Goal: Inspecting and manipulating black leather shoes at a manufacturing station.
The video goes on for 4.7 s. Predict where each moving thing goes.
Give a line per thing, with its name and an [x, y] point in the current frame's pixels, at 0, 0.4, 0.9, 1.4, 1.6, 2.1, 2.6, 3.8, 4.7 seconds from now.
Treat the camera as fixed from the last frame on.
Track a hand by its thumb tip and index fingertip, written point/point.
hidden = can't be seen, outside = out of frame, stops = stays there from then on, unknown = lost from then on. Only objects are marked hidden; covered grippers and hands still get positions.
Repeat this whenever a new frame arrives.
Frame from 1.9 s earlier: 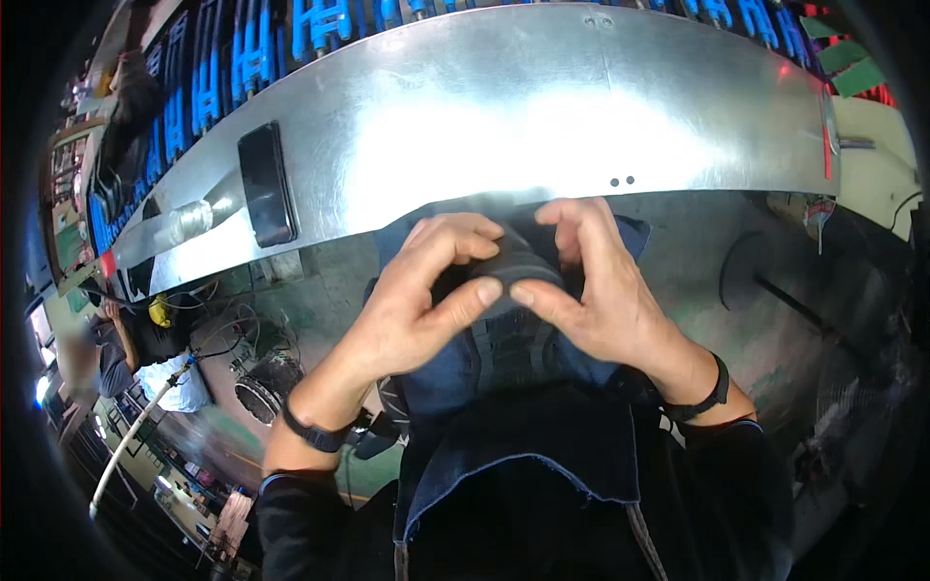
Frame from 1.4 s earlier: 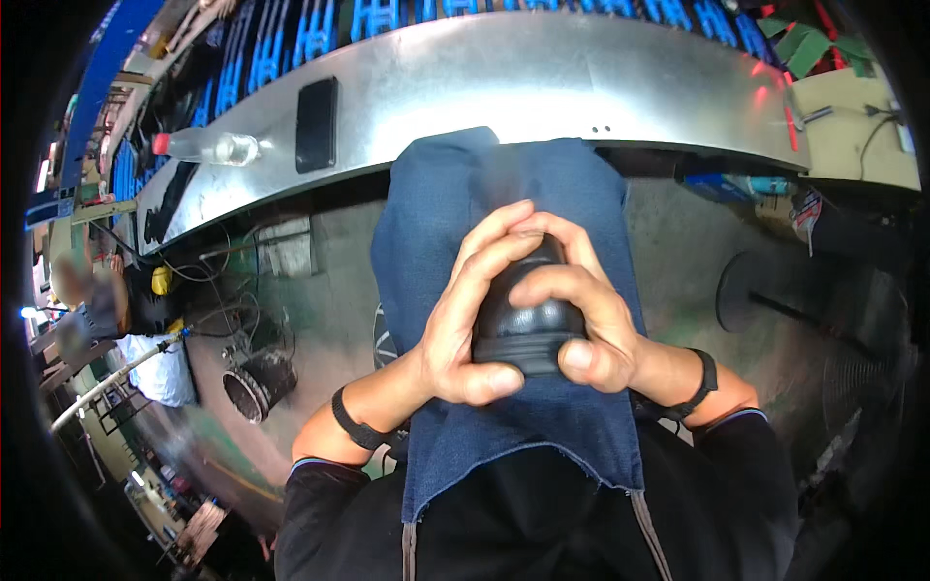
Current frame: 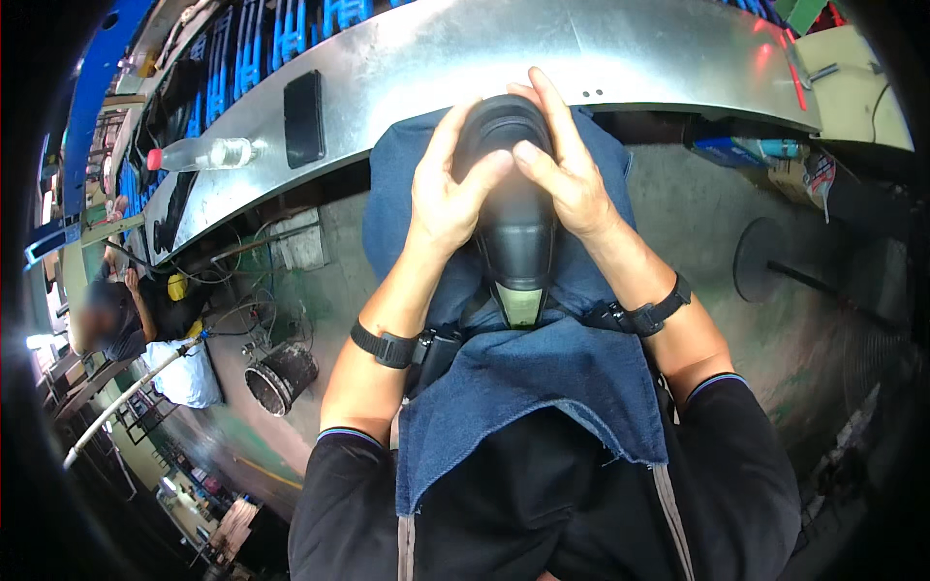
black leather shoe on a green last: [511, 203] [520, 194] [482, 247] [590, 199] [606, 173] [306, 24] hidden hidden hidden
black leather shoe on a green last: hidden hidden outside outside outside outside outside [638, 5] [613, 346]
left hand: [508, 160]/[477, 102] [513, 148]/[475, 100] [438, 221]/[432, 166] [548, 255]/[525, 181] [590, 213]/[577, 127] outside unknown
right hand: [517, 153]/[532, 78] [521, 142]/[520, 88] [476, 217]/[503, 129] [707, 147]/[658, 137] [698, 126]/[646, 122] outside [696, 14]/[667, 13] unknown

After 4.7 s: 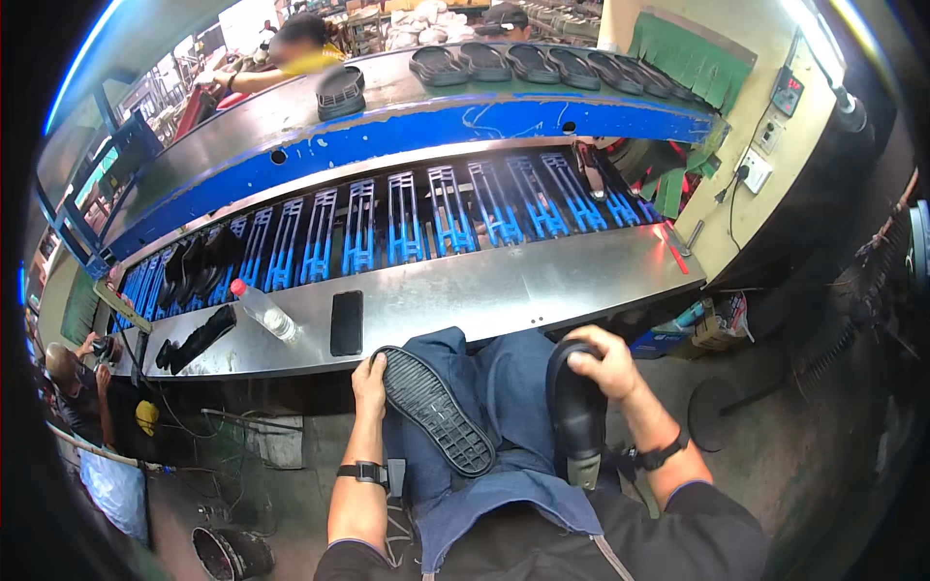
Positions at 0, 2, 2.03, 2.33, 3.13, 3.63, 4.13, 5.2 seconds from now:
black leather shoe on a green last: [577, 411] [539, 444] [540, 443] [553, 433] [559, 438] [571, 425] [583, 393] [584, 385]
black rubber sole: [434, 410] [517, 399] [518, 398] [510, 406] [524, 414] [539, 397] [547, 361] [555, 343]
left hand: [379, 356]/[379, 354] [485, 393]/[526, 374] [486, 392]/[527, 374] [503, 395]/[535, 374] [528, 413]/[549, 380] [565, 445]/[548, 371] [584, 426]/[544, 344] [562, 376]/[551, 320]
right hand: [576, 356]/[572, 336] [581, 426]/[523, 425] [581, 425]/[524, 425] [584, 421]/[524, 418] [587, 425]/[525, 424] [595, 407]/[527, 414] [591, 382]/[535, 395] [585, 363]/[539, 368]

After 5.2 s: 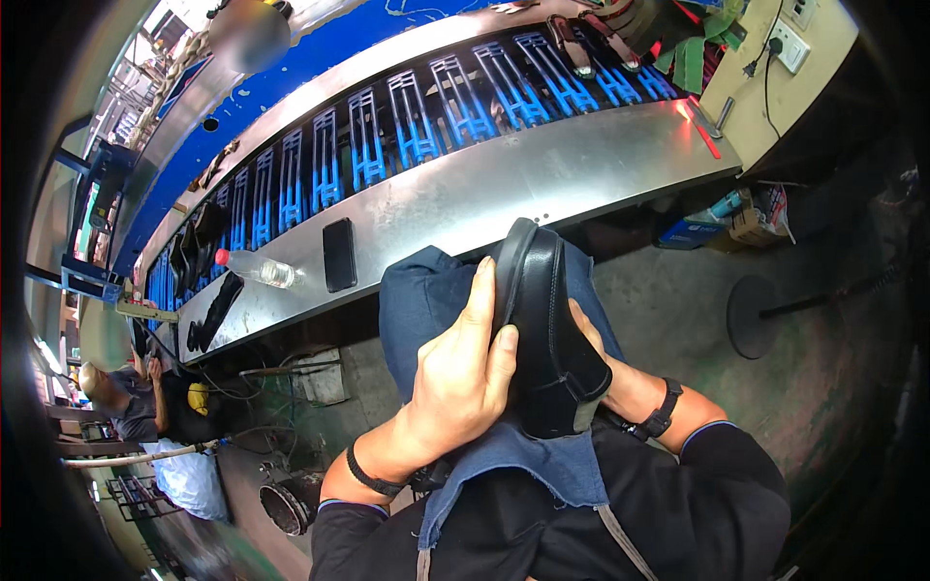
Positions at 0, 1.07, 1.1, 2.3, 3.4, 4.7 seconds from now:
black leather shoe on a green last: [552, 337] [459, 369] [459, 370] [476, 321] [495, 279] [508, 312]
black rubber sole: [509, 283] [437, 292] [438, 293] hidden [513, 316] [508, 343]
left hand: [513, 333]/[486, 260] [429, 345]/[378, 252] [430, 340]/[379, 252] [440, 261]/[474, 265] [510, 373]/[510, 360] [519, 367]/[497, 268]
right hand: [569, 295]/[510, 304] [444, 338]/[433, 258] [445, 335]/[433, 258] [495, 364]/[451, 334] [550, 366]/[541, 343] [521, 336]/[494, 316]

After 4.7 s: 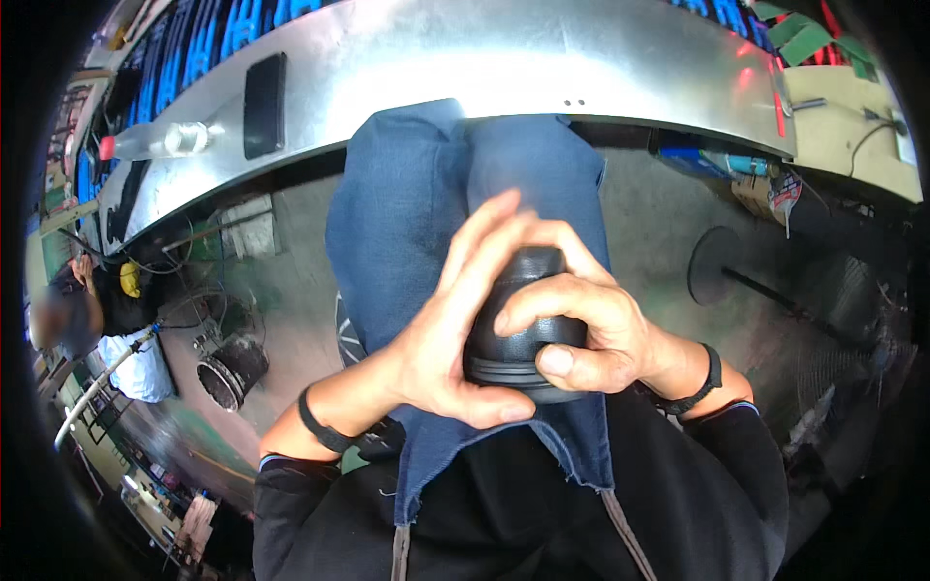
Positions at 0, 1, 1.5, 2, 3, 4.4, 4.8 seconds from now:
black leather shoe on a green last: [526, 317] [487, 268] [489, 217] [494, 221] [579, 253] outside outside
black rubber sole: [520, 378] [503, 203] hidden hidden hidden hidden hidden
left hand: [526, 410]/[520, 223] [489, 285]/[456, 168] [510, 166]/[485, 117] [505, 166]/[473, 108] [495, 312]/[475, 233] unknown
right hand: [541, 366]/[502, 319] [504, 298]/[523, 149] [523, 172]/[535, 100] [530, 170]/[535, 108] [703, 241]/[662, 195] [594, 121]/[642, 79] [609, 131]/[654, 94]

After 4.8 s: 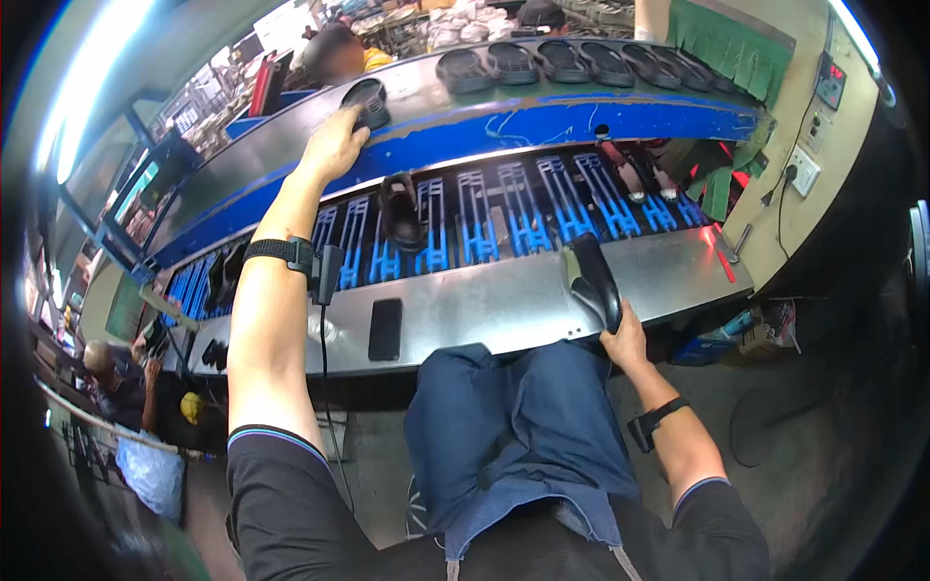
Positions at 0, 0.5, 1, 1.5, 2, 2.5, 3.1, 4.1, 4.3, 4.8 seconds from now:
black leather shoe on a green last: [593, 283] [611, 267] [611, 425] [578, 403] [506, 439] [516, 421] [520, 417] [566, 417] [588, 404] [595, 395]
black rubber sole: [365, 105] [459, 274] [487, 409] [458, 424] [453, 421] [473, 436] [481, 439] [506, 411] [528, 390] [533, 378]
left hand: [360, 133]/[353, 113] [482, 392]/[488, 382] [448, 350]/[441, 336] [388, 367]/[450, 363] [419, 383]/[476, 389] [455, 408]/[500, 405] [470, 418]/[507, 410] [535, 448]/[494, 382] [561, 448]/[515, 374] [525, 413]/[524, 346]
right hand: [604, 332]/[626, 297] [627, 285]/[632, 251] [622, 375]/[588, 369] [628, 374]/[575, 395] [544, 442]/[508, 446] [555, 451]/[520, 446] [558, 451]/[524, 449] [581, 419]/[535, 432] [594, 397]/[550, 406] [597, 387]/[547, 391]

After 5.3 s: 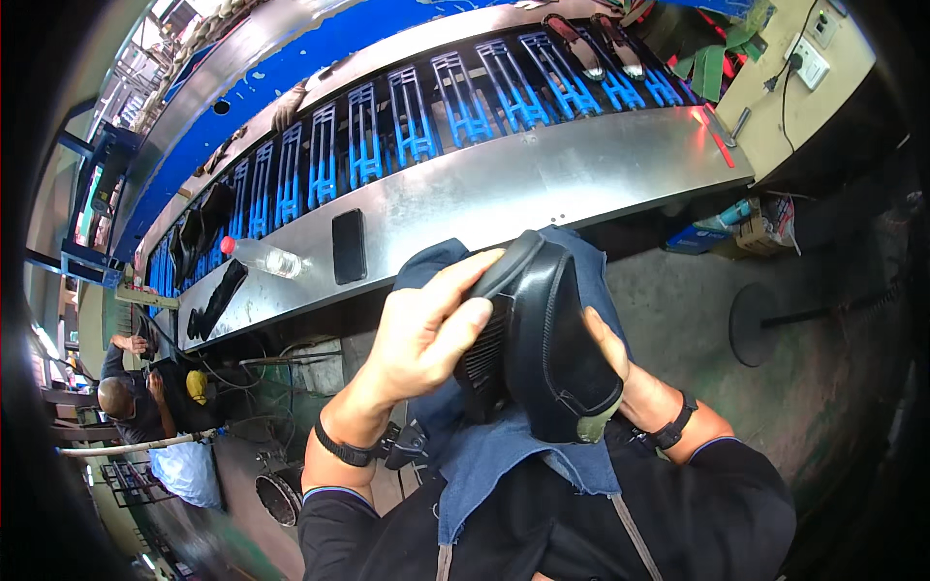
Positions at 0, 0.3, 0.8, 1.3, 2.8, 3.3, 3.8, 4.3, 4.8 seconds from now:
black leather shoe on a green last: [559, 343] [567, 341] [565, 315] [411, 362] [510, 325] [504, 294] [495, 258] [495, 258] [499, 320]
black rubber sole: [488, 327] [519, 293] [520, 283] [407, 300] hidden [519, 357] [512, 297] [497, 266] [499, 353]
left hand: [490, 309]/[493, 246] [526, 337]/[504, 259] [522, 355]/[488, 265] [339, 340]/[404, 295] [432, 288]/[452, 267] [510, 438]/[514, 432] [505, 325]/[499, 300] [485, 266]/[478, 255] [506, 390]/[482, 275]
right hand: [583, 300]/[523, 313] [585, 298]/[525, 309] [589, 275]/[532, 280] [462, 360]/[463, 318] [494, 250]/[485, 225] [548, 424]/[551, 413] [524, 308]/[523, 280] [496, 253]/[506, 231] [520, 357]/[486, 323]

